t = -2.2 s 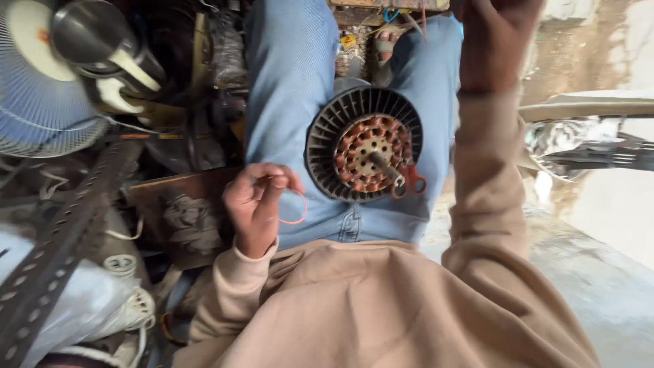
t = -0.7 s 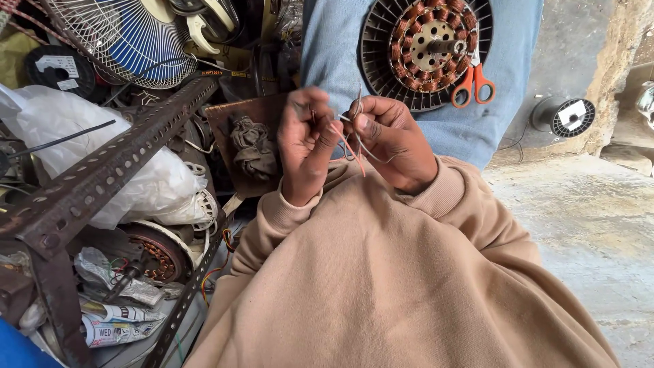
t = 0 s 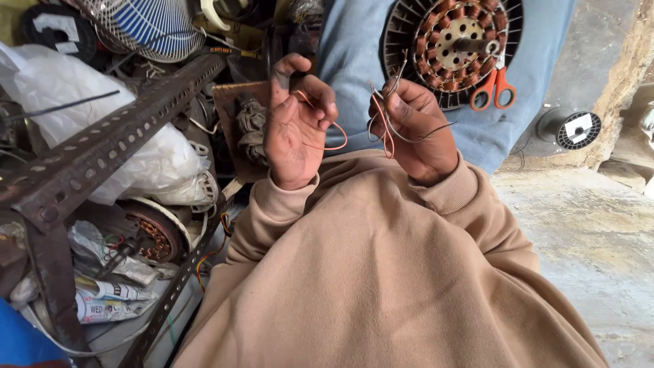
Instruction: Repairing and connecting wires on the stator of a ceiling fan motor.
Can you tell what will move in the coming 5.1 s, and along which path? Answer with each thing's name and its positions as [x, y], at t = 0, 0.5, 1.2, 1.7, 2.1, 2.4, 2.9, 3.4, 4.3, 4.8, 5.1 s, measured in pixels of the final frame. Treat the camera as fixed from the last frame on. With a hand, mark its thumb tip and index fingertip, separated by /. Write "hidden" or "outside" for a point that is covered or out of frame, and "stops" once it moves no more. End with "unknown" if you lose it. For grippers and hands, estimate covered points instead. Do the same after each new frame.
bunch of short orange, white and black wires: [384, 125] [382, 122] [383, 119] [389, 113] [373, 110] [373, 118] [377, 124] [376, 124] [370, 132] [358, 131] [348, 127]
left hand: [289, 97]/[304, 67] [302, 94]/[304, 55] [344, 111]/[331, 85] [381, 131]/[363, 95] [373, 121]/[370, 110] [347, 127]/[344, 112] [338, 137]/[336, 121] [350, 129]/[350, 121] [344, 131]/[342, 125] [327, 128]/[324, 121] [307, 122]/[307, 118]
right hand: [393, 97]/[389, 102] [394, 94]/[392, 101] [394, 92]/[389, 100] [393, 92]/[385, 93] [397, 90]/[397, 82] [412, 97]/[412, 87] [415, 102]/[412, 95] [410, 102]/[407, 97] [407, 104]/[403, 100] [409, 102]/[405, 96] [410, 100]/[406, 94]

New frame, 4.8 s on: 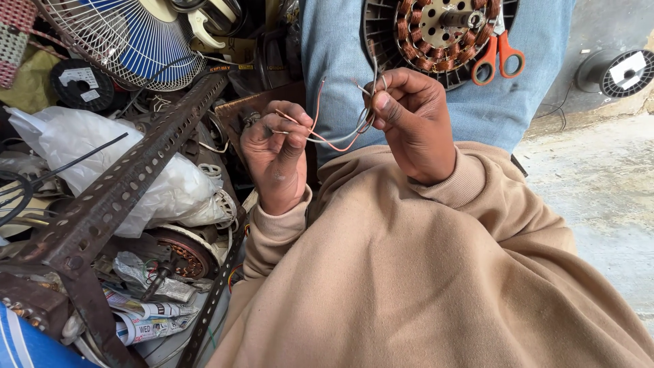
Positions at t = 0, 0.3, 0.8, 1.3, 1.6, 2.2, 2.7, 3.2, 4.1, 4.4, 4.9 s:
bunch of short orange, white and black wires: [335, 138] [323, 136] [306, 131] [307, 132] [310, 137] [350, 111] [352, 100] [351, 97] [224, 127] [239, 114] [261, 107]
left hand: [302, 141]/[299, 133] [281, 139]/[283, 133] [256, 141]/[258, 132] [253, 139]/[252, 129] [272, 133]/[265, 127] [360, 134]/[350, 128] [377, 137]/[367, 126] [377, 127]/[370, 117] [227, 137]/[214, 132] [248, 140]/[237, 137] [263, 129]/[261, 118]
right hand: [382, 99]/[378, 92] [383, 96]/[379, 90] [386, 93]/[384, 87] [386, 95]/[383, 90] [380, 99]/[379, 92] [369, 105]/[375, 97] [370, 86]/[371, 80] [362, 89]/[366, 87] [300, 150]/[291, 145] [256, 154]/[250, 135] [267, 128]/[262, 132]

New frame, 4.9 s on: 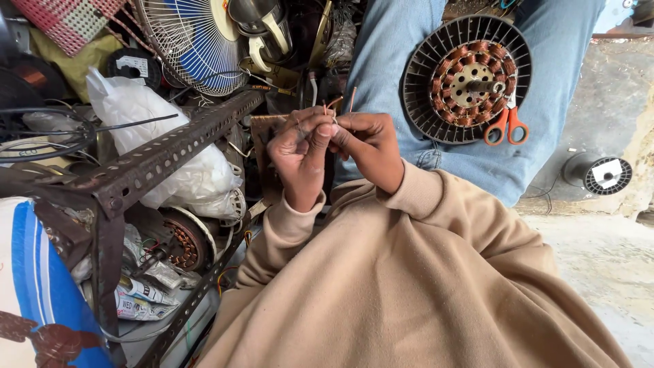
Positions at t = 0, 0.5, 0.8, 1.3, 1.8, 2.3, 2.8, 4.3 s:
bunch of short orange, white and black wires: [332, 110] [327, 108] [323, 111] [327, 108] [339, 125] [344, 125] [344, 129] [368, 155]
left hand: [330, 127]/[329, 119] [313, 123]/[284, 81] [319, 121]/[292, 83] [328, 120]/[308, 82] [339, 129]/[330, 94] [344, 134]/[338, 94] [346, 127]/[341, 108] [372, 164]/[372, 165]
right hand: [330, 129]/[323, 133] [327, 127]/[324, 125] [326, 130]/[320, 133] [350, 128]/[351, 116] [350, 130]/[350, 112] [354, 132]/[353, 128] [355, 127]/[358, 122] [395, 158]/[399, 169]

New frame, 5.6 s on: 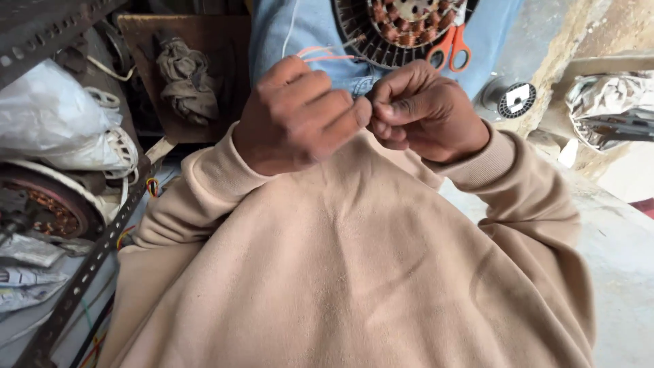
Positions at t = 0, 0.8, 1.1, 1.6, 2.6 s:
bunch of short orange, white and black wires: [342, 77] [374, 89] [375, 77] [418, 54] [419, 50]
left hand: [362, 107]/[353, 108] [365, 88]/[365, 69] [353, 71]/[350, 57] [348, 41]/[348, 35] [370, 31]/[371, 26]
right hand: [386, 114]/[388, 124] [387, 101]/[375, 122] [397, 94]/[389, 100] [471, 96]/[500, 63] [477, 71]/[478, 65]

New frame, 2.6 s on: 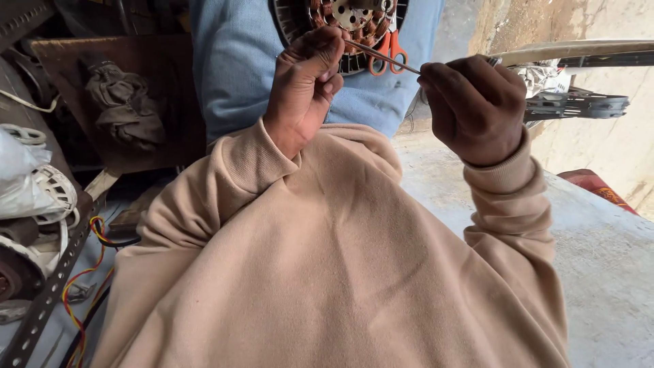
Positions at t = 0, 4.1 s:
bunch of short orange, white and black wires: [378, 55] [383, 18]
left hand: [330, 42]/[331, 37] [373, 33]/[368, 15]

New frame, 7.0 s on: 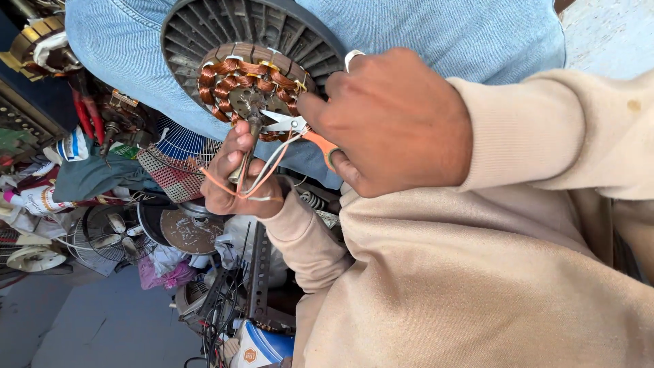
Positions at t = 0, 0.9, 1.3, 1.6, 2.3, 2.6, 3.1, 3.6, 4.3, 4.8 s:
bunch of short orange, white and black wires: [255, 182] [267, 159] [239, 174] [234, 188] [251, 200] [255, 202] [248, 200] [255, 185] [248, 176] [227, 200]
orange-handled scissors: [309, 130] [329, 119] [315, 115] [307, 118] [316, 118] [314, 120] [319, 132] [320, 150] [326, 148] [325, 146]
left hand: [258, 165]/[232, 150] [266, 146]/[241, 137] [250, 174]/[236, 172] [244, 192]/[231, 188] [261, 192]/[245, 192] [266, 192]/[250, 191] [263, 195]/[249, 191] [271, 179]/[246, 157] [264, 184]/[213, 191] [259, 199]/[238, 209]
right hand: [344, 153]/[333, 111] [370, 137]/[365, 94] [362, 131]/[356, 84] [361, 127]/[363, 90] [371, 119]/[369, 84] [372, 137]/[371, 99] [373, 148]/[370, 111] [341, 182]/[344, 142] [346, 190]/[344, 139] [350, 187]/[341, 136]

